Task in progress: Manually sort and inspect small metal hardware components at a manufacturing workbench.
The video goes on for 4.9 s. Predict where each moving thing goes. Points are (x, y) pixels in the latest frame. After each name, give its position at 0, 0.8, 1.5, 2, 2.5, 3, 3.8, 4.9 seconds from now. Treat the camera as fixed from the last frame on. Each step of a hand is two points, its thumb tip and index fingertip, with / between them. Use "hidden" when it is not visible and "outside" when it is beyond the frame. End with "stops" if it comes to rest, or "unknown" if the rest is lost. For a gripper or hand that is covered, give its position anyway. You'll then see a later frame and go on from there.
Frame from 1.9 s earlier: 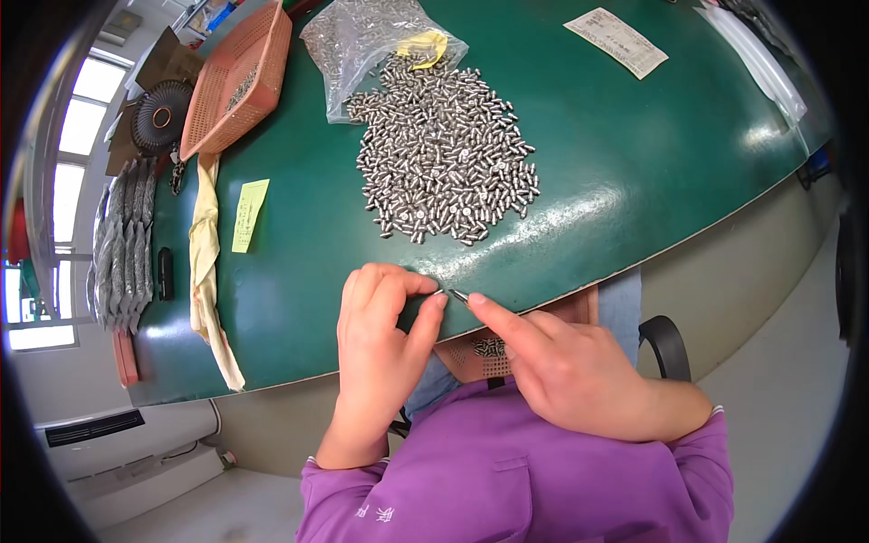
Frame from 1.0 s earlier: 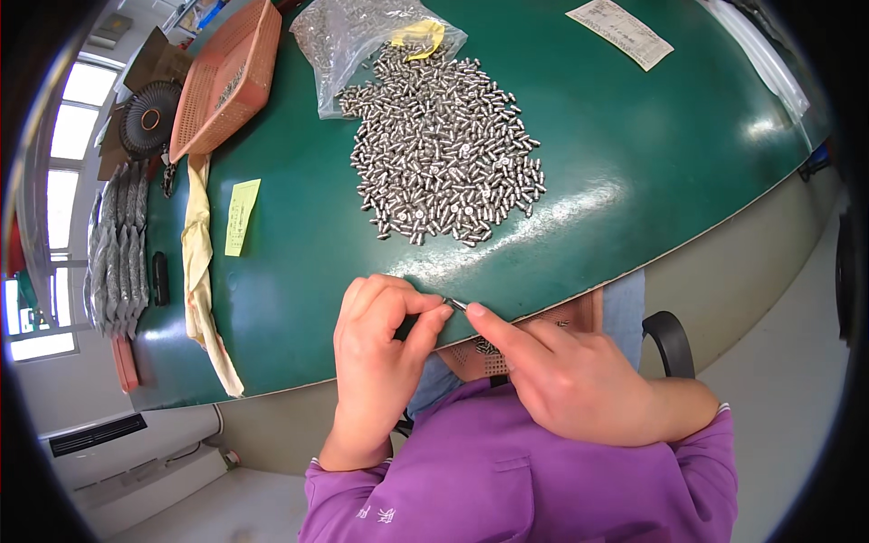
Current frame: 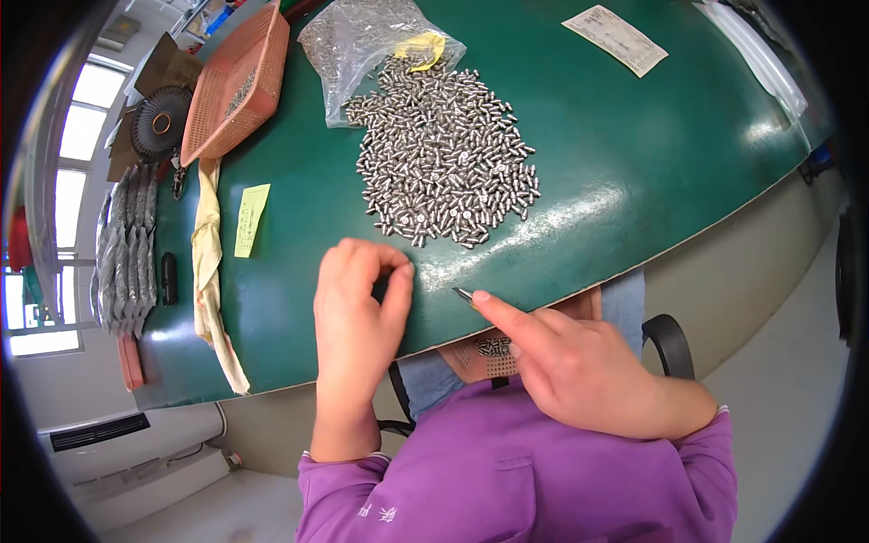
small metal pin: (410, 263) (445, 302) hidden hidden hidden hidden hidden hidden
small metal pin: hidden hidden (426, 246) (450, 289) hidden hidden hidden hidden
small metal pin: hidden hidden hidden hidden hidden (426, 255) (449, 288) hidden
left hand: (403, 272)/(396, 268) (438, 308)/(426, 309) (419, 255)/(413, 252) (434, 298)/(430, 298) (442, 309)/(436, 306) (416, 262)/(409, 262) (439, 296)/(429, 300) (440, 306)/(433, 277)
right hand: (524, 361)/(483, 293) (511, 366)/(471, 306) (531, 356)/(493, 293) (511, 360)/(479, 293) (518, 356)/(483, 290) (528, 353)/(492, 285) (513, 357)/(479, 294) (517, 359)/(486, 297)

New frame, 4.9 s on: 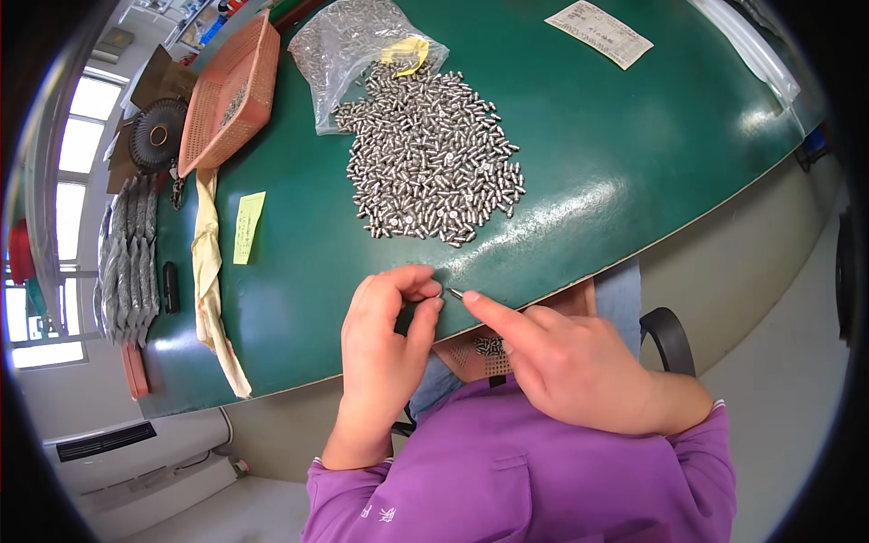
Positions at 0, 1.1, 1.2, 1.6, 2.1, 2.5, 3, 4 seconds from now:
yellow and black utility knife: (460, 296) (481, 290) (477, 295) (465, 296) (459, 288) (458, 290) (456, 290) (468, 287)
small metal pin: (440, 293) (462, 342) hidden hidden hidden hidden hidden hidden
left hand: (433, 304)/(425, 276) (425, 310)/(423, 285) (386, 263)/(382, 244) (413, 283)/(406, 277) (432, 294)/(421, 287) (431, 297)/(423, 287) (428, 295)/(423, 291) (415, 260)/(418, 252)
right hand: (510, 354)/(476, 294) (532, 338)/(491, 284) (528, 345)/(489, 286) (520, 350)/(479, 291) (498, 352)/(473, 289) (495, 353)/(472, 291) (494, 354)/(469, 292) (519, 346)/(482, 282)

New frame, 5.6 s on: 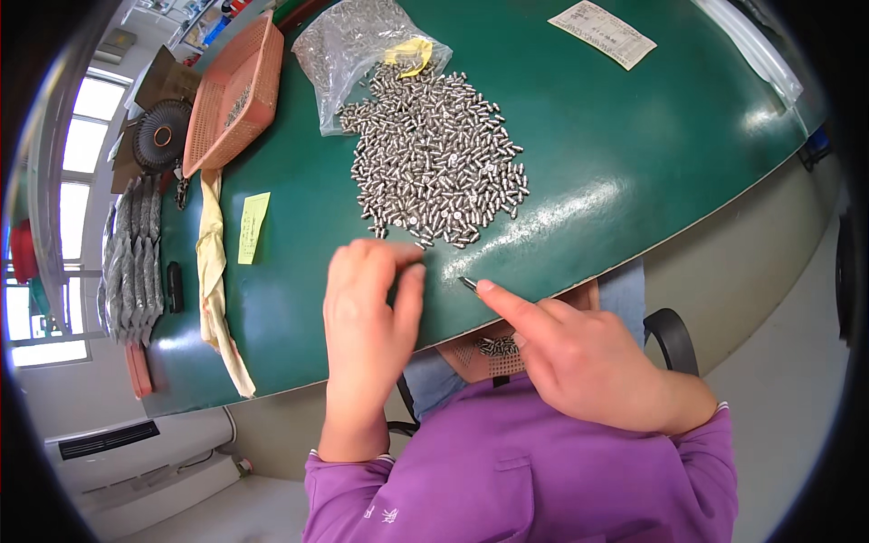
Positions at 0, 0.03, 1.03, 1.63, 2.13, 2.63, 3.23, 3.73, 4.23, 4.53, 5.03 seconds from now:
small metal pin: (417, 250) (417, 250) (455, 279) hidden hidden hidden hidden hidden hidden hidden hidden
small metal pin: hidden hidden hidden (431, 242) (437, 254) (451, 281) (478, 322) hidden hidden hidden hidden
left hand: (421, 280)/(420, 271) (407, 261)/(406, 253) (439, 287)/(436, 285) (447, 301)/(444, 297) (426, 262)/(421, 259) (433, 291)/(430, 289) (444, 302)/(443, 295) (432, 279)/(426, 280) (437, 287)/(427, 293) (435, 287)/(426, 293) (403, 243)/(404, 237)
right hand: (528, 349)/(490, 283) (528, 349)/(491, 283) (503, 351)/(484, 284) (522, 348)/(487, 281) (530, 349)/(494, 277) (503, 351)/(481, 286) (525, 344)/(491, 279) (521, 348)/(485, 283) (498, 349)/(479, 285) (512, 349)/(476, 285) (531, 345)/(495, 280)

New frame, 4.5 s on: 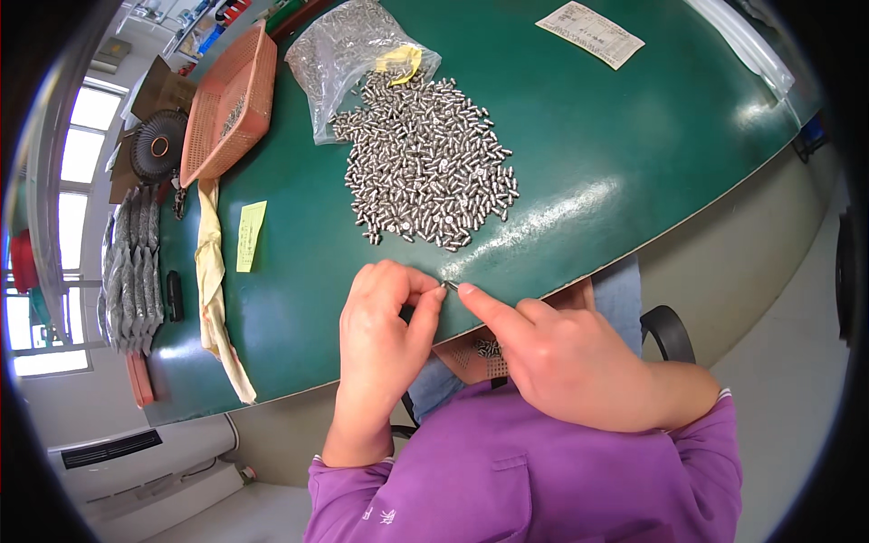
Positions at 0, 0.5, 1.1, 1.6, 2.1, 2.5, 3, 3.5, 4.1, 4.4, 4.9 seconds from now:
yellow and black utility knife: (455, 285) (473, 289) (459, 292) (454, 286) (503, 297) (505, 303) (524, 304) (521, 311) (514, 317) (496, 316) (458, 310)
small metal pin: hidden (409, 243) (443, 287) (443, 285) hidden hidden hidden hidden hidden hidden hidden
small metal pin: hidden hidden hidden hidden hidden hidden hidden (365, 216) (360, 227) (426, 297) (439, 304)
left hand: (431, 292)/(422, 298) (398, 249)/(398, 243) (432, 295)/(421, 296) (434, 294)/(423, 297) (369, 246)/(352, 237) (379, 251)/(371, 243) (373, 214)/(366, 209) (358, 228)/(351, 212) (354, 234)/(347, 233) (415, 307)/(407, 303) (431, 312)/(420, 315)
right hand: (508, 351)/(470, 289) (527, 346)/(488, 284) (502, 354)/(473, 290) (501, 349)/(468, 289) (535, 334)/(499, 273) (544, 335)/(502, 283) (550, 332)/(517, 280) (550, 337)/(515, 289) (543, 343)/(506, 296) (530, 344)/(490, 293) (514, 355)/(469, 308)

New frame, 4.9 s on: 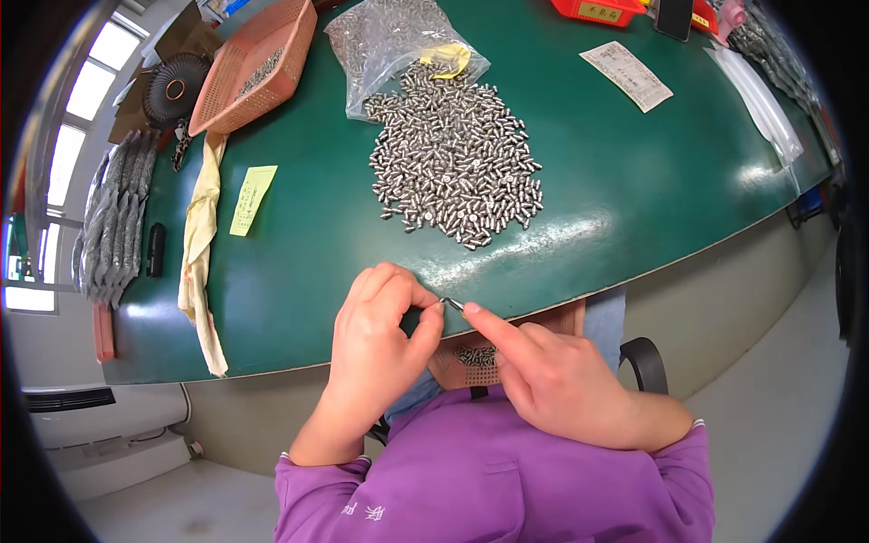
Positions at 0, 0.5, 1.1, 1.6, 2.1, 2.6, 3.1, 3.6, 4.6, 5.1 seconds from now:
yellow and black utility knife: (460, 308) (458, 307) (489, 311) (465, 301) (461, 300) (499, 305) (468, 306) (457, 301) (497, 306) (462, 303)
small metal pin: (410, 228) (410, 228) (415, 237) (446, 295) (445, 295) hidden hidden hidden hidden hidden
small metal pin: hidden hidden hidden hidden hidden (408, 227) (438, 294) (440, 294) hidden hidden
small metal pin: hidden hidden hidden hidden hidden hidden (385, 215) (385, 215) (389, 225) (445, 295)
left hand: (431, 308)/(421, 308) (428, 309)/(420, 309) (401, 245)/(398, 239) (426, 301)/(423, 302) (435, 306)/(421, 306) (397, 236)/(388, 223) (427, 299)/(429, 274) (422, 301)/(413, 256) (381, 231)/(373, 224) (433, 303)/(423, 303)
right hand: (507, 361)/(473, 308) (506, 369)/(472, 308) (516, 350)/(491, 290) (507, 361)/(480, 298) (513, 362)/(475, 297) (525, 343)/(501, 282) (510, 359)/(480, 296) (496, 365)/(471, 298) (523, 345)/(501, 283) (510, 364)/(475, 302)

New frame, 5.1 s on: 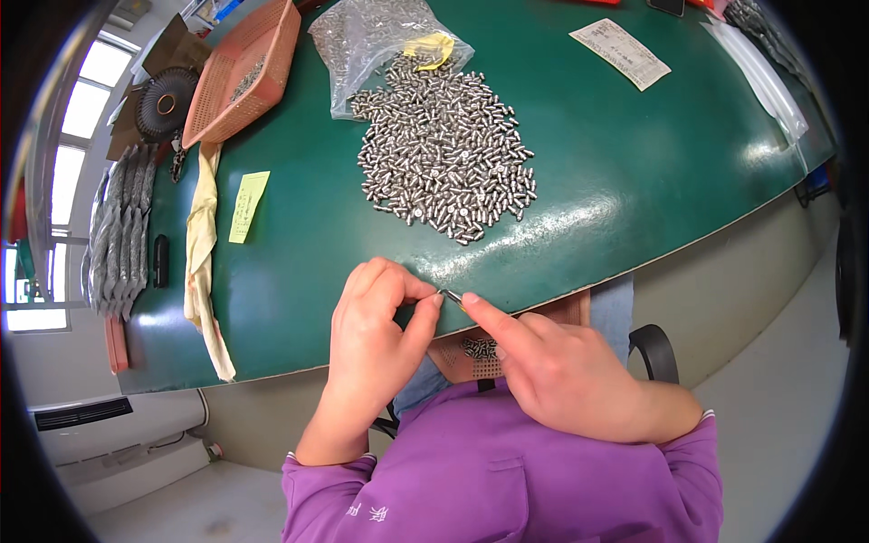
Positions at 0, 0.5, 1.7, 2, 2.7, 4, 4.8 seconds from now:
yellow and black utility knife: (459, 300) (453, 297) (458, 305) (450, 300) (483, 304) (450, 297) (478, 304)
small metal pin: hidden hidden hidden hidden hidden (408, 230) (422, 251)
left hand: (431, 300)/(420, 301) (430, 300)/(419, 301) (423, 299)/(415, 293) (422, 300)/(416, 297) (388, 243)/(379, 231) (430, 299)/(416, 305) (416, 258)/(403, 258)
right hand: (511, 359)/(471, 299) (509, 362)/(468, 297) (507, 357)/(468, 299) (500, 364)/(465, 297) (512, 339)/(489, 280) (507, 363)/(467, 304) (513, 349)/(483, 286)

